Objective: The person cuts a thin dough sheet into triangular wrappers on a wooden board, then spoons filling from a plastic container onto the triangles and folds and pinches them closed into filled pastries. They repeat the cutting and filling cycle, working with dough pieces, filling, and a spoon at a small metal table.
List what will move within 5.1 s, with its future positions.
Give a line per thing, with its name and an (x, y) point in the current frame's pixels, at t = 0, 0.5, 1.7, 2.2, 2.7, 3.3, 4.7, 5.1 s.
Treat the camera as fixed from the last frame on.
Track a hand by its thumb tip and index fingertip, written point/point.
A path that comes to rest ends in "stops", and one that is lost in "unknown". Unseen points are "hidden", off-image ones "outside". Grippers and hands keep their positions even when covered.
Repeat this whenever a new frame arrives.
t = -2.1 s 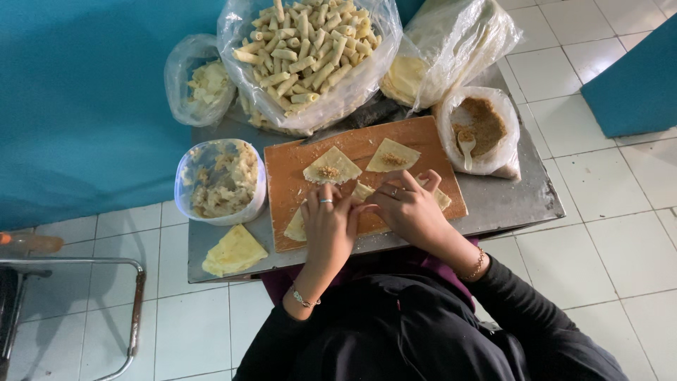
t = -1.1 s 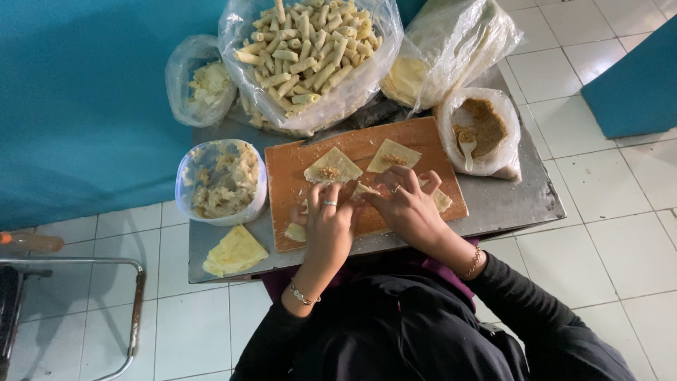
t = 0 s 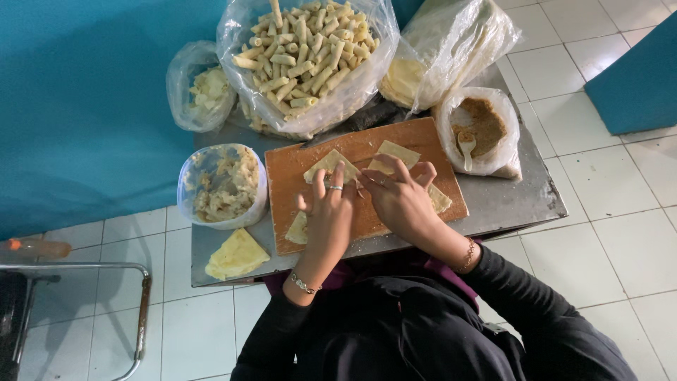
triangular dough wrapper with filling: (299, 229) (299, 229) (299, 229) (318, 220) (316, 216) (316, 212) stops
left hand: (348, 200)/(349, 185) (307, 213)/(310, 195) (301, 234)/(295, 230) (305, 228)/(301, 215) (317, 230)/(313, 217) (316, 232)/(320, 221) (312, 227)/(307, 223) (311, 226)/(308, 222)
right hand: (373, 194)/(361, 179) (366, 183)/(359, 173) (348, 234)/(350, 219) (332, 224)/(336, 208) (327, 231)/(321, 200) (327, 229)/(316, 201) (322, 226)/(319, 218) (321, 224)/(318, 217)

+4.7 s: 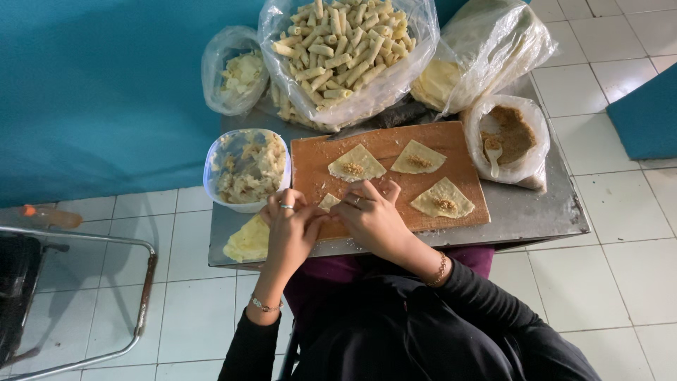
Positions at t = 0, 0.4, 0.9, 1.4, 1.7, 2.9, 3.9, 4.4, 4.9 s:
left hand: (326, 220)/(322, 216) (325, 220)/(322, 215) (324, 217)/(318, 215) (320, 212)/(319, 205) (319, 213)/(318, 200) (293, 201)/(295, 185) (419, 209)/(417, 204) (439, 210)/(444, 194) (433, 218)/(428, 207)
right hand: (336, 220)/(335, 212) (336, 218)/(333, 211) (339, 219)/(332, 211) (345, 215)/(332, 203) (348, 220)/(331, 201) (317, 81)/(319, 35) (458, 216)/(462, 204) (453, 210)/(470, 179) (444, 218)/(451, 181)

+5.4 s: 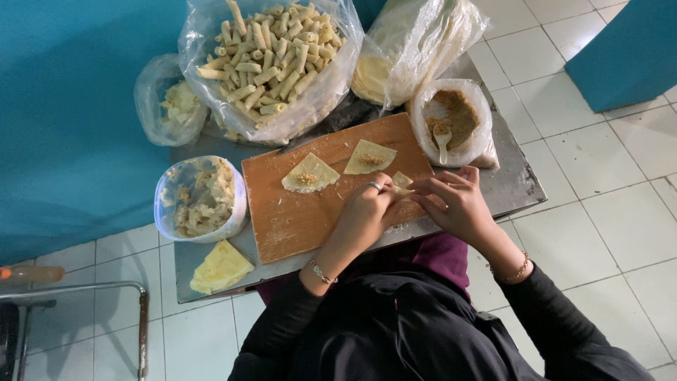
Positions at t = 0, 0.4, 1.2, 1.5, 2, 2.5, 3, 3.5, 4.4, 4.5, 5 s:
triangular dough wrapper with filling: (402, 185) (402, 184) (400, 183) (399, 182) (398, 181) (399, 178) (397, 173) (393, 166) hidden hidden hidden
left hand: (401, 206)/(399, 197) (403, 196)/(398, 185) (400, 197)/(394, 189) (392, 198)/(389, 197) (394, 195)/(391, 191) (384, 188)/(389, 174) (382, 181)/(387, 164) (372, 180)/(383, 159) (289, 182)/(283, 170) (288, 180)/(281, 170) (300, 179)/(293, 178)
right hand: (414, 201)/(413, 189) (410, 200)/(410, 191) (404, 197)/(407, 188) (407, 195)/(401, 189) (411, 196)/(404, 187) (411, 192)/(401, 180) (412, 188)/(399, 168) (401, 177)/(398, 162) (302, 59)/(295, 18) (326, 101)/(316, 76) (339, 178)/(343, 167)

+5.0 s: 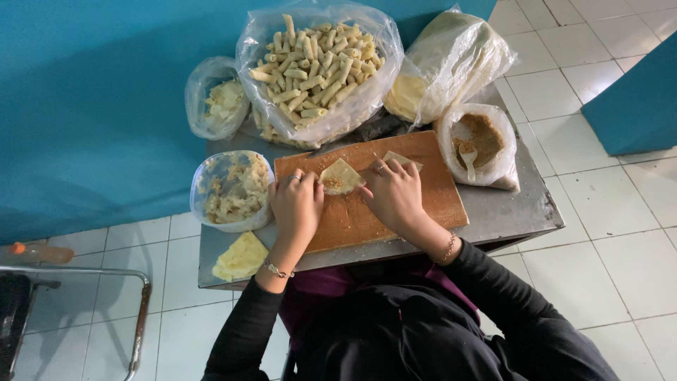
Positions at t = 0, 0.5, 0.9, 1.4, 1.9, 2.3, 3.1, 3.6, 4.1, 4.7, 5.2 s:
left hand: (321, 185)/(315, 184) (331, 183)/(329, 181) (336, 185)/(338, 181) (333, 183)/(337, 173) (336, 181)/(342, 167) (334, 180)/(342, 167) (335, 183)/(341, 178) (337, 189)/(343, 182) (340, 198)/(343, 183) (341, 191)/(345, 181) (338, 187)/(337, 181)
right hand: (358, 188)/(364, 178) (362, 182)/(368, 179) (363, 181)/(365, 177) (349, 183)/(348, 152) (350, 185)/(352, 147) (350, 185)/(356, 146) (345, 185)/(340, 146) (343, 196)/(329, 161) (340, 192)/(323, 161) (354, 194)/(330, 161) (342, 183)/(336, 158)

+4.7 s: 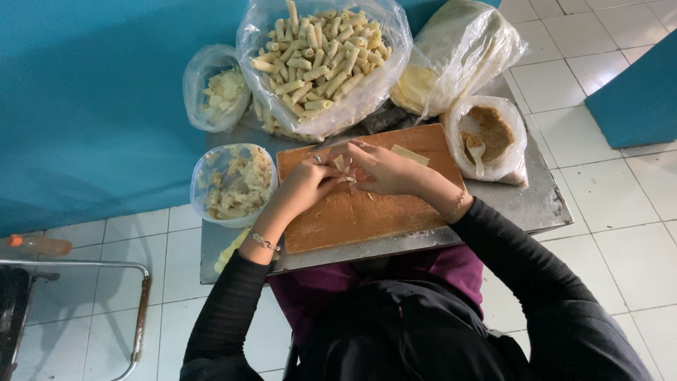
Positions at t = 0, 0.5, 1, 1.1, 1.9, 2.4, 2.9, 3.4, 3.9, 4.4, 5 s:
triangular dough wrapper with filling: (344, 170) (342, 167) (343, 167) (343, 166) (341, 167) (340, 164) (340, 164) (338, 161) (338, 158) (339, 153) (336, 148)
left hand: (343, 184)/(348, 175) (341, 180)/(339, 175) (344, 172)/(340, 171) (345, 172)/(341, 170) (336, 180)/(332, 175) (339, 175)/(333, 169) (336, 175)/(332, 172) (335, 173)/(332, 170) (336, 164)/(335, 158) (329, 161)/(339, 148) (325, 177)/(333, 153)
right hand: (357, 188)/(333, 154) (345, 177)/(339, 151) (352, 174)/(349, 170) (349, 176)/(348, 171) (352, 176)/(348, 173) (340, 176)/(343, 169) (345, 171)/(343, 168) (347, 170)/(341, 165) (342, 165)/(344, 159) (349, 163)/(345, 154) (349, 156)/(345, 148)

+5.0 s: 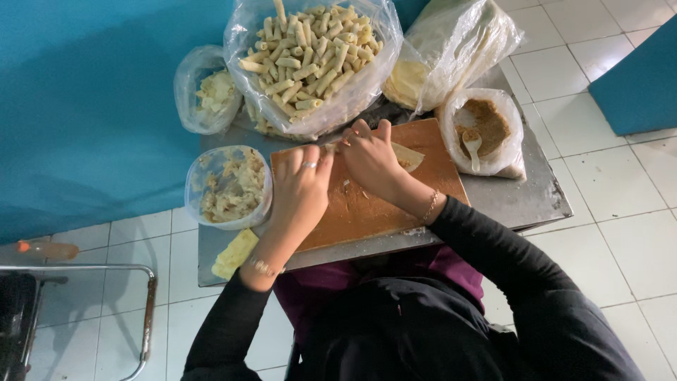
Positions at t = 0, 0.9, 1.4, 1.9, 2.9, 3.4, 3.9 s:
left hand: (321, 175)/(328, 151) (308, 213)/(313, 192) (375, 165)/(362, 162) (372, 165)/(375, 166) (389, 161)/(395, 153) (394, 178)/(390, 161) (392, 156)/(388, 154)
right hand: (346, 153)/(341, 145) (325, 52)/(319, 25) (420, 151)/(423, 144) (413, 158)/(421, 153) (401, 165)/(395, 127) (404, 165)/(388, 135) (400, 153)/(398, 151)

